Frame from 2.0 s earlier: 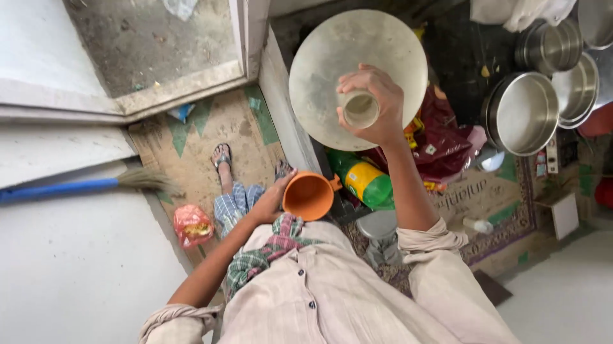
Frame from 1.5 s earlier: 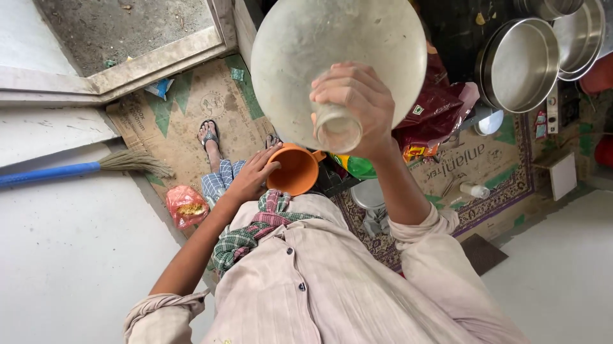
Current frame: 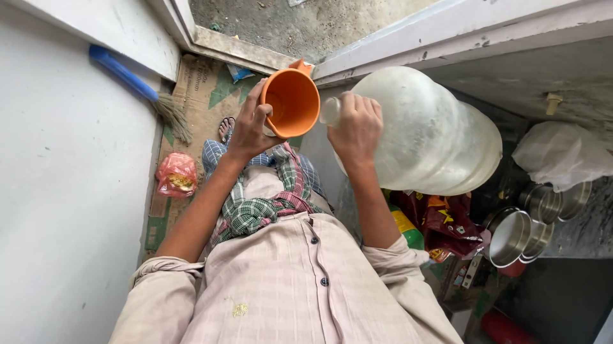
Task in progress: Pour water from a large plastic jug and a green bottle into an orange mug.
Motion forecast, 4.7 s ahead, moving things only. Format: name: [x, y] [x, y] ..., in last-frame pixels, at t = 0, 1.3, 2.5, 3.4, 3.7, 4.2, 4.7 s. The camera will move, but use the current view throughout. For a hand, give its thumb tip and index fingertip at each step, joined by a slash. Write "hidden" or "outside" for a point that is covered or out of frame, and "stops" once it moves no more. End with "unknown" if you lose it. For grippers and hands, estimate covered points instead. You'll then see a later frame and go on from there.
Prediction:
large translucent plastic water jug: [423, 132] [403, 114] [406, 101] [413, 106] [413, 104] [413, 111] [408, 111]
orange plastic mug: [289, 102] [275, 76] [286, 77] [289, 75] [293, 74] stops
left hand: [295, 136]/[272, 108] [280, 98]/[261, 71] [285, 96]/[275, 78] [291, 93]/[281, 77] [294, 96]/[286, 76] [296, 96]/[288, 79] [298, 97]/[287, 82]
right hand: [336, 110]/[340, 98] [301, 82]/[302, 79] [300, 86]/[303, 83] [303, 88]/[311, 82] [304, 92]/[311, 82] [303, 94]/[313, 84] [303, 99]/[314, 85]

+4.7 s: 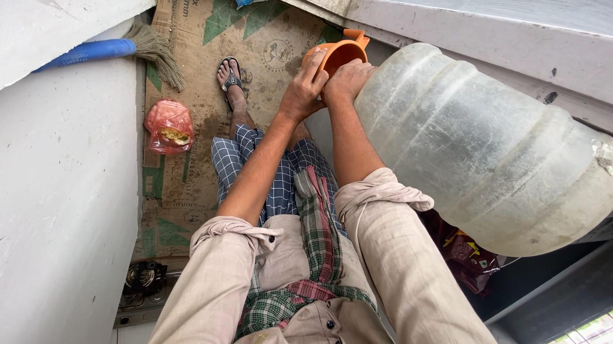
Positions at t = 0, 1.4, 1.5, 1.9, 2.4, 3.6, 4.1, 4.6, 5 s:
large translucent plastic water jug: [484, 151] [478, 154] [477, 155] [475, 154] [473, 155] [516, 192] [517, 236] [516, 250] [534, 251]
orange plastic mug: [338, 63] [338, 66] [338, 66] [338, 66] [339, 70] [326, 131] [353, 149] [399, 169] [457, 201]
left hand: [336, 96]/[326, 76] [335, 98]/[326, 78] [335, 98]/[326, 77] [334, 97]/[326, 78] [332, 103]/[321, 85] [317, 162]/[298, 142] [338, 177]/[322, 155] [374, 199]/[371, 175] [427, 225]/[437, 207]
right hand: [341, 93]/[360, 75] [341, 99]/[360, 82] [342, 97]/[359, 82] [341, 98]/[359, 83] [341, 96]/[358, 84] [405, 198]/[411, 197] [512, 278]/[547, 290] [527, 304]/[564, 321] [591, 319]/outside

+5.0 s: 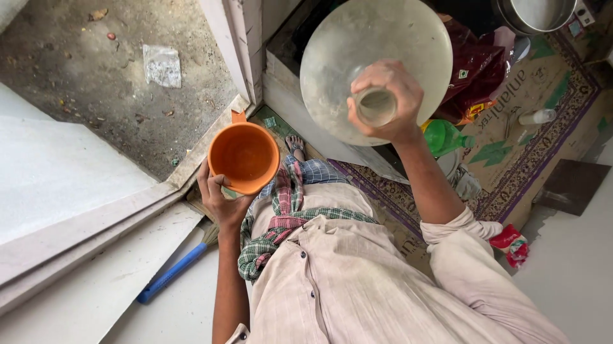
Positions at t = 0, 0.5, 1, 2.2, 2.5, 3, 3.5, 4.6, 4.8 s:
large translucent plastic water jug: [375, 69] [363, 54] [353, 40] stops
orange plastic mug: [243, 158] [262, 140] [278, 141] [527, 186] [537, 179] [545, 159] [551, 164] [557, 157] [560, 153]
green plastic bottle with yellow label: [441, 137] [441, 137] [441, 137] [418, 128] [412, 131] [408, 133] [408, 140] [399, 137] [398, 136]
small green bottle cap: [468, 141] [468, 141] [468, 141] [468, 141] [468, 141] [469, 141] [469, 153] [459, 159] [457, 161]
left hand: [259, 180]/[228, 179] [281, 162]/[249, 161] [291, 168]/[257, 161] [489, 156]/[498, 129] [473, 161]/[480, 146] [475, 147]/[475, 135] [463, 159]/[477, 145] [459, 168]/[467, 157] [457, 170]/[460, 158]

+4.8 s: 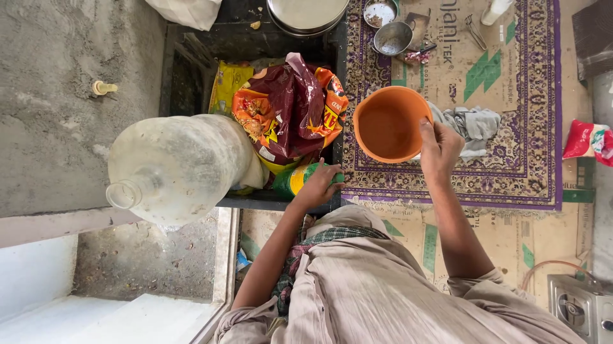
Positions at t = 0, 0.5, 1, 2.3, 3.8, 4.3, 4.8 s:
orange plastic mug: [393, 124] [392, 123] [394, 122] [372, 130] [161, 291] outside outside
green plastic bottle with yellow label: [301, 179] [302, 182] [302, 181] [310, 185] outside outside outside
left hand: [344, 186]/[340, 174] [348, 190]/[344, 173] [343, 193]/[343, 178] [313, 178]/[318, 173] outside outside outside
right hand: [425, 120]/[429, 141] [424, 118]/[422, 136] [427, 119]/[429, 140] [404, 125]/[404, 143] [137, 267]/[156, 262] outside outside

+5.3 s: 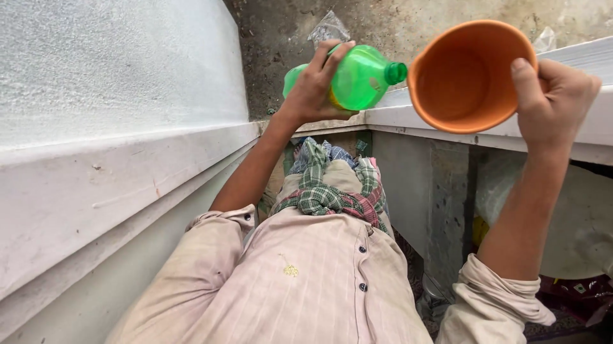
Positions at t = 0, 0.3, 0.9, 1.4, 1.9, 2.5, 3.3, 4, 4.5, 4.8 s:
orange plastic mug: [471, 76] [501, 82] [472, 57] [463, 34] [466, 20] [461, 11] outside outside outside outside
green plastic bottle with yellow label: [347, 78] [370, 67] [361, 54] [349, 41] [344, 40] [339, 41] [340, 43] [341, 46] [338, 44] [336, 43]
left hand: [354, 111]/[352, 41] [370, 105]/[378, 32] [359, 88]/[365, 14] [352, 80]/[354, 3] [352, 75]/[350, 1] [350, 77]/[345, 3] [357, 83]/[344, 5] stops
right hand: [523, 75]/[524, 100] [551, 77]/[540, 101] [531, 40]/[530, 73] [517, 9]/[521, 46] outside/[522, 6] outside/[526, 1] outside outside outside outside

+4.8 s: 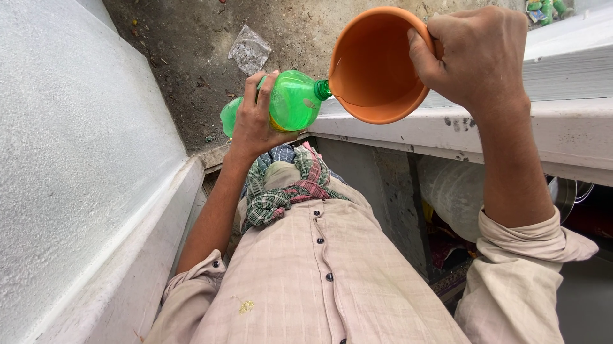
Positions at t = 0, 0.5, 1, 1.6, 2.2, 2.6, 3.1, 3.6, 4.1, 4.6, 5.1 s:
orange plastic mug: [381, 65] [380, 66] [379, 67] [377, 67] [374, 68] [374, 66] [371, 65] stops
right hand: [410, 28]/[434, 49] [407, 29]/[432, 49] [404, 32]/[429, 47] [402, 33]/[425, 46] [397, 34]/[420, 46] [399, 35]/[421, 46] [398, 33]/[423, 47] [390, 30]/[418, 43] [397, 32]/[423, 48] [393, 33]/[424, 52] [393, 36]/[423, 54]

